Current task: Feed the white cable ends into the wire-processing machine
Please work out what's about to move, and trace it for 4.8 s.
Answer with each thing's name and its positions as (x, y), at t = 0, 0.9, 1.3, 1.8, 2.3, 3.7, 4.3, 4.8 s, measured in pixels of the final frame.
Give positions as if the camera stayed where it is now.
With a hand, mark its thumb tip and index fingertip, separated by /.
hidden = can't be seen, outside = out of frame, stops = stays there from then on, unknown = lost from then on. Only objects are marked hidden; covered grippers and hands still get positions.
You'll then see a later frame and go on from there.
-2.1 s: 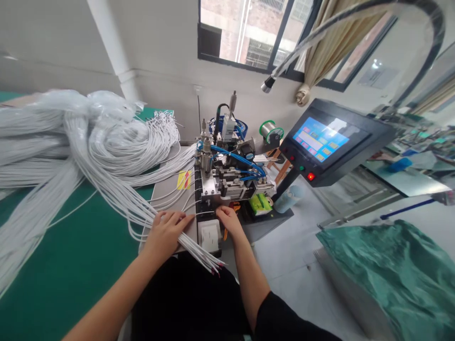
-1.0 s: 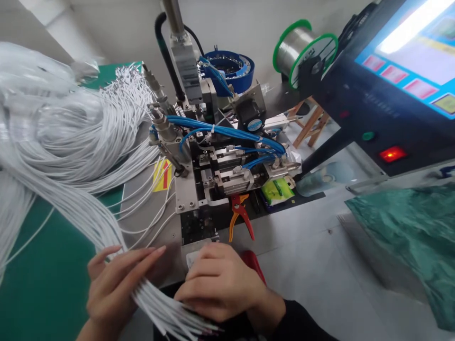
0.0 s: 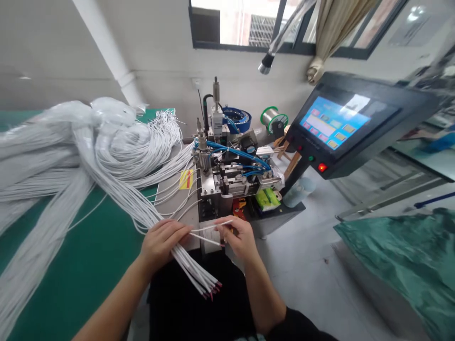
bundle of white cables: (169, 244) (174, 239) (174, 239) (176, 235) (176, 234) (173, 241) stops
white cable: (206, 227) (203, 220) (204, 214) (205, 212) (206, 213) hidden hidden hidden
white cable: hidden hidden hidden hidden hidden (206, 235) (207, 224) (206, 221)
left hand: (186, 234)/(192, 229) (182, 228)/(187, 225) (181, 227)/(190, 218) (179, 225)/(192, 218) (177, 223)/(191, 218) (182, 228)/(193, 222) (188, 233)/(194, 227) (186, 228)/(188, 229)
right hand: (218, 227)/(213, 225) (221, 214)/(216, 215) (219, 209)/(219, 212) (219, 209)/(221, 214) (219, 209)/(222, 213) (221, 240)/(221, 244) (222, 219)/(222, 218) (222, 216)/(219, 214)

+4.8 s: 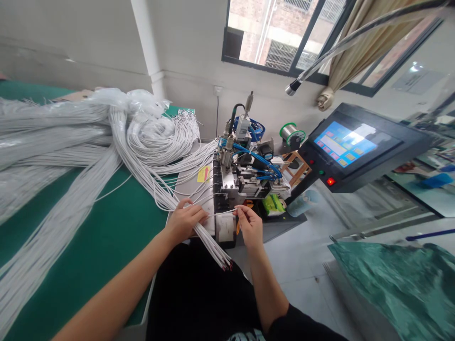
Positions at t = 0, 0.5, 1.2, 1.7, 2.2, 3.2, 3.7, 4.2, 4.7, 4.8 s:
white cable: hidden hidden hidden hidden hidden hidden (212, 243) (220, 215) (221, 208) (220, 208)
left hand: (205, 216)/(205, 217) (204, 214)/(202, 217) (202, 211)/(211, 209) stops
right hand: (239, 210)/(234, 209) (237, 208)/(231, 207) (234, 205)/(233, 208) (233, 205)/(234, 211) (233, 205)/(235, 211) (221, 249)/(220, 248) (215, 251)/(216, 250) (228, 218)/(226, 221) (232, 206)/(231, 207) (231, 206)/(230, 207)

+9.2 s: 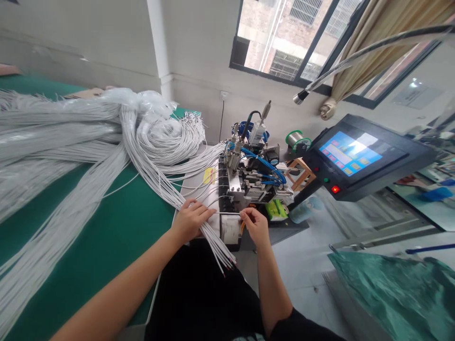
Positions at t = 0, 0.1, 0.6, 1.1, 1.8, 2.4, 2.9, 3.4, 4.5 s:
right hand: (241, 213)/(241, 217) (241, 214)/(240, 218) (241, 208)/(239, 212) (238, 207)/(238, 211) (240, 207)/(240, 212) (239, 208)/(239, 212) (238, 207)/(238, 212) (237, 207)/(240, 214) (236, 229)/(234, 231)

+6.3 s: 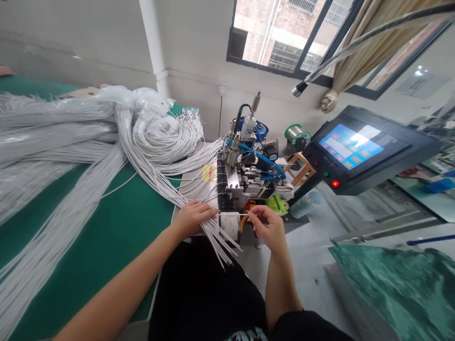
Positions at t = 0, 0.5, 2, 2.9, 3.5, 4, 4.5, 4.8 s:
bundle of white cables: (201, 221) (201, 221) (201, 222) (201, 224) (208, 236) (211, 227) (209, 222) (210, 220)
left hand: (213, 216)/(218, 212) (213, 217)/(217, 213) (213, 218)/(216, 214) (215, 221)/(220, 215) (222, 228)/(229, 219) (220, 216)/(219, 220) (216, 212)/(216, 215) (217, 211)/(226, 207)
right hand: (250, 214)/(251, 214) (253, 213)/(251, 211) (247, 213)/(245, 212) (250, 209)/(245, 206) (246, 209)/(241, 209) (247, 210)/(238, 210) (240, 210)/(235, 209) (239, 209)/(236, 208)

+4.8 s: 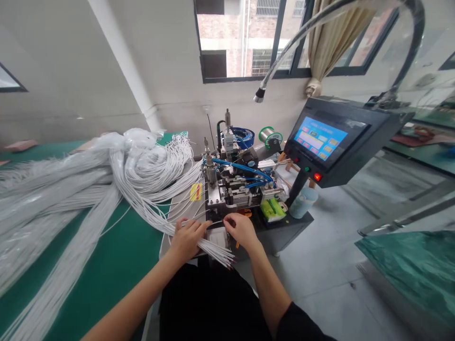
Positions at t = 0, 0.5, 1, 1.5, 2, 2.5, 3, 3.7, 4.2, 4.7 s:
left hand: (202, 230)/(211, 224) (200, 229)/(217, 219) (199, 231)/(219, 219) (198, 230)/(217, 219) (202, 228)/(208, 219) (203, 234)/(209, 226) stops
right hand: (226, 222)/(223, 222) (225, 217)/(223, 220) (224, 219)/(223, 223) (225, 219)/(225, 225) (236, 228)/(237, 233) (230, 261)/(231, 264) (271, 215)/(273, 212) (272, 212)/(274, 204) (270, 211)/(273, 204) (276, 209)/(274, 204)

